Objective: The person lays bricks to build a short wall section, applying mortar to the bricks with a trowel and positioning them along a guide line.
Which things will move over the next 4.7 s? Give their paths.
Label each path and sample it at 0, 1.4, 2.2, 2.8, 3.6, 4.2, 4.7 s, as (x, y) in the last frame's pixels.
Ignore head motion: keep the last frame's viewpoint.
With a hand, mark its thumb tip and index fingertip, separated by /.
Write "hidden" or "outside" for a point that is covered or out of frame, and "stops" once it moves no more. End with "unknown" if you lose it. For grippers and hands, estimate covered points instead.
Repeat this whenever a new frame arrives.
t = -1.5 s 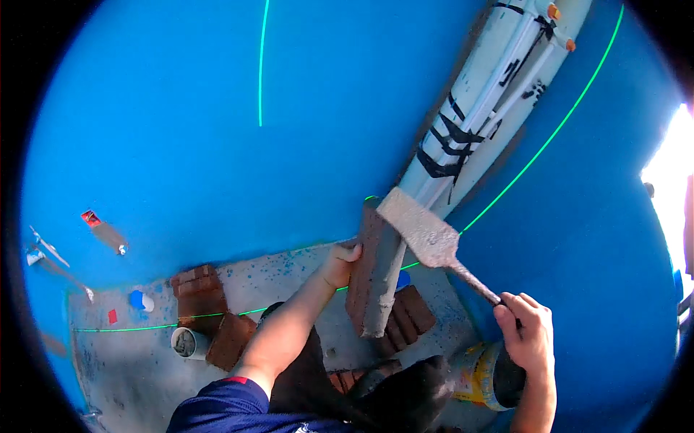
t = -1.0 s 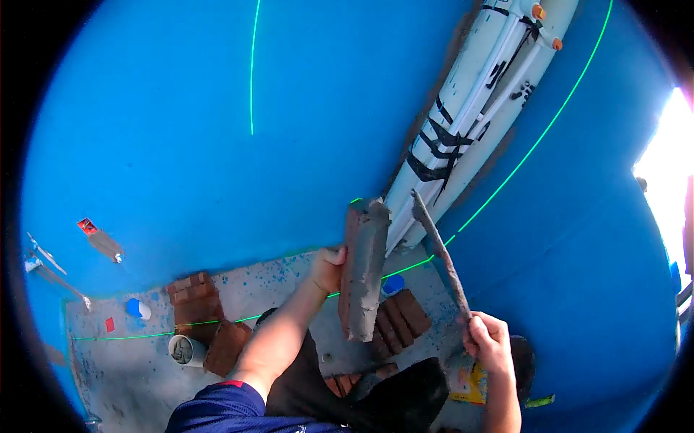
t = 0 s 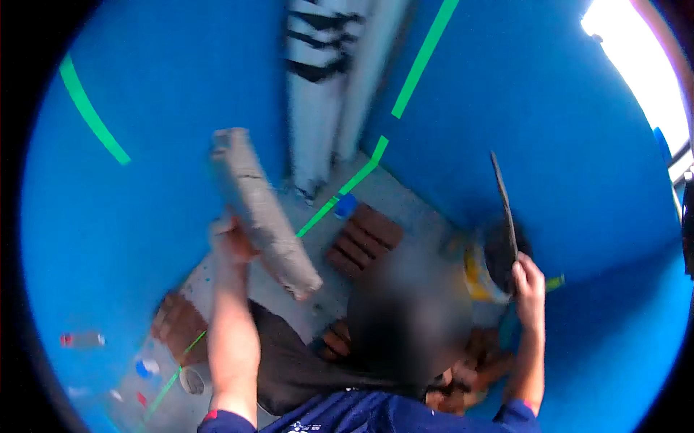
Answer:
metal brick trowel: (506, 208) (440, 277) (419, 275) (413, 248) (397, 192) (390, 175) (383, 180)
red clay brick: (264, 214) (366, 168) (365, 166) (374, 159) (372, 161) stops
left hand: (225, 214)/(244, 197) (366, 172)/(362, 160) (369, 166)/(362, 165) (389, 221)/(390, 213) (354, 177)/(347, 174) (352, 181)/(351, 165) (351, 183)/(347, 174)
right hand: (517, 266)/(510, 262) (443, 319)/(446, 320) (430, 309)/(426, 309) (425, 283)/(423, 286) (407, 216)/(398, 212) (395, 199)/(396, 195) (387, 198)/(387, 197)

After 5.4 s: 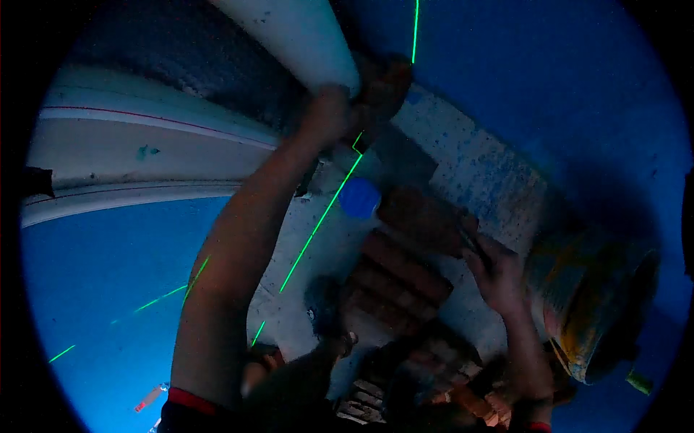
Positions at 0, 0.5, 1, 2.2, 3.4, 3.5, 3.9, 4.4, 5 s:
metal brick trowel: (423, 182) (348, 205) (356, 190) (409, 143) (442, 127) (440, 127) (431, 122) (425, 127) (413, 153)
left hand: (362, 110)/(349, 96) (369, 125)/(354, 117) (369, 120)/(353, 110) (368, 122)/(352, 115) (361, 151)/(355, 133) (356, 221)/(357, 207) (351, 317)/(359, 306) (367, 293)/(369, 276) (366, 297)/(364, 283)
right hand: (471, 255)/(470, 242) (408, 280)/(405, 239) (411, 256)/(408, 241) (427, 200)/(408, 195) (459, 190)/(461, 188) (460, 183)/(457, 182) (455, 176)/(451, 188) (461, 182)/(455, 196) (466, 191)/(454, 203)

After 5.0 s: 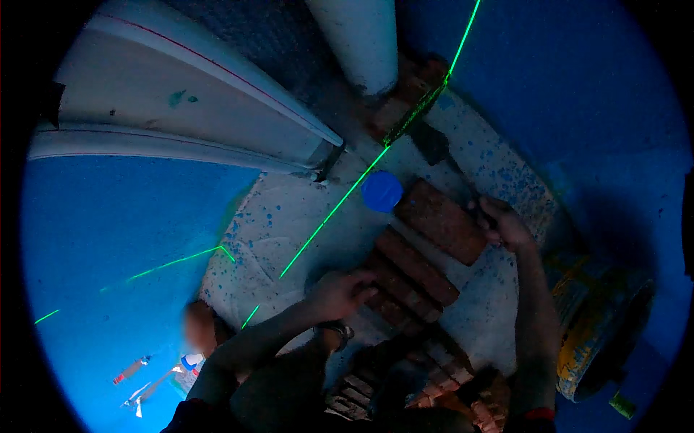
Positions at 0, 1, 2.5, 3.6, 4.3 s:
metal brick trowel: (439, 153) hidden (533, 377) (465, 366) (515, 324)
red clay brick: (441, 221) (442, 211) (437, 341) (395, 319) (357, 323)
left hand: (373, 293)/(372, 278) (441, 222)/(463, 194) (422, 374)/(470, 323) (403, 355)/(414, 271) (320, 341)/(359, 294)
right hand: (487, 198)/(473, 208) (585, 421)/(581, 422) outside outside/(473, 432) (444, 409)/(447, 402)

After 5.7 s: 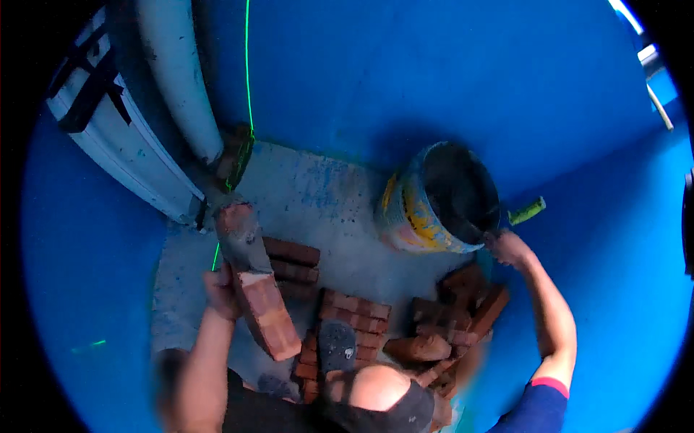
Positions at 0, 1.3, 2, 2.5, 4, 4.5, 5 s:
metal brick trowel: (473, 224) (309, 240) (319, 250) (349, 206) (322, 217) (340, 187) (331, 224)
red clay brick: (258, 284) (248, 248) (259, 243) (229, 232) (277, 250) (287, 254) (269, 254)
left hand: (221, 262)/(254, 250) (215, 233)/(239, 225) (228, 229)/(254, 223) (193, 224)/(222, 206) (238, 234)/(269, 223) (256, 236)/(280, 229) (238, 237)/(270, 234)
right hand: (488, 234)/(493, 241) (373, 283)/(366, 274) (367, 301)/(363, 290) (414, 310)/(407, 297) (380, 282)/(374, 266) (378, 265)/(377, 251) (378, 288)/(378, 274)

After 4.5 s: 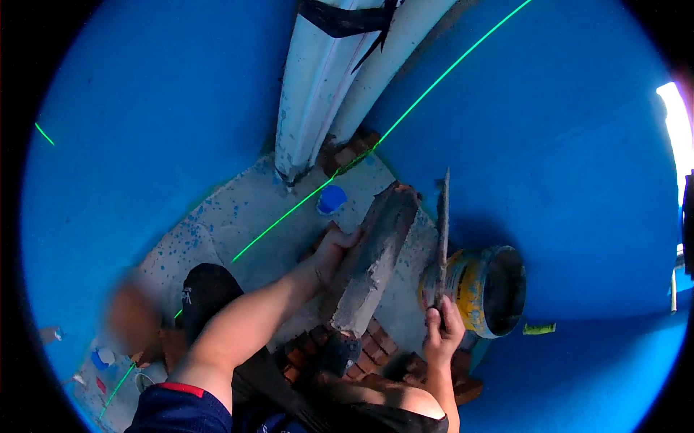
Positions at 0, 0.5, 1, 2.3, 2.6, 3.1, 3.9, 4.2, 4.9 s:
metal brick trowel: (444, 238) (413, 259) (452, 295) (415, 314) (415, 311) (407, 310) (346, 302) (317, 258) (332, 202)
red clay brick: (372, 260) (368, 251) (350, 214) (322, 176) (323, 177) (323, 177) (320, 183) (306, 184) (306, 183)
left hand: (359, 230)/(378, 238) (353, 223)/(378, 237) (327, 189)/(340, 187) (304, 189)/(293, 175) (302, 192)/(295, 178) (306, 189)/(300, 178) (285, 192)/(274, 187) (276, 189)/(268, 178) (299, 201)/(275, 206)
right hand: (434, 308)/(440, 298) (416, 326)/(425, 315) (427, 354)/(432, 346) (409, 370)/(409, 366) (412, 366)/(409, 362) (407, 363)/(405, 360) (384, 338)/(380, 328) (354, 307)/(351, 300) (350, 259)/(350, 235)

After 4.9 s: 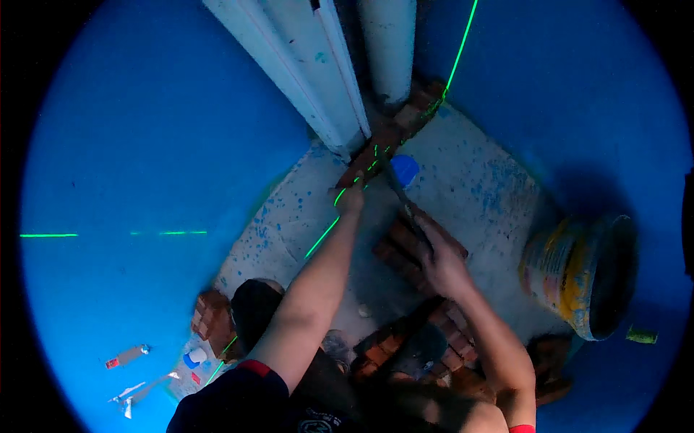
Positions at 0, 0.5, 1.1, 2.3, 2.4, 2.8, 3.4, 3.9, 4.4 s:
metal brick trowel: (394, 182) (409, 183) (387, 172) (341, 293) (355, 294) (410, 299) (438, 265) (382, 214) (385, 215)
red clay brick: (369, 160) (385, 160) (361, 160) (355, 169) (355, 169) (355, 169) (356, 170) (373, 166) (376, 164)
left hand: (371, 180)/(348, 189) (375, 172)/(349, 191) (351, 171)/(329, 186) (289, 215)/(290, 213) (308, 254)/(308, 256) (364, 301)/(363, 300) (344, 180)/(344, 168) (340, 186)/(361, 169) (341, 188)/(369, 170)
right hand: (426, 249)/(422, 219) (421, 226)/(422, 202) (404, 226)/(403, 206) (369, 346)/(365, 328) (386, 349)/(385, 331) (434, 352)/(440, 337) (461, 331)/(452, 338) (380, 250)/(373, 266) (394, 261)/(392, 277)

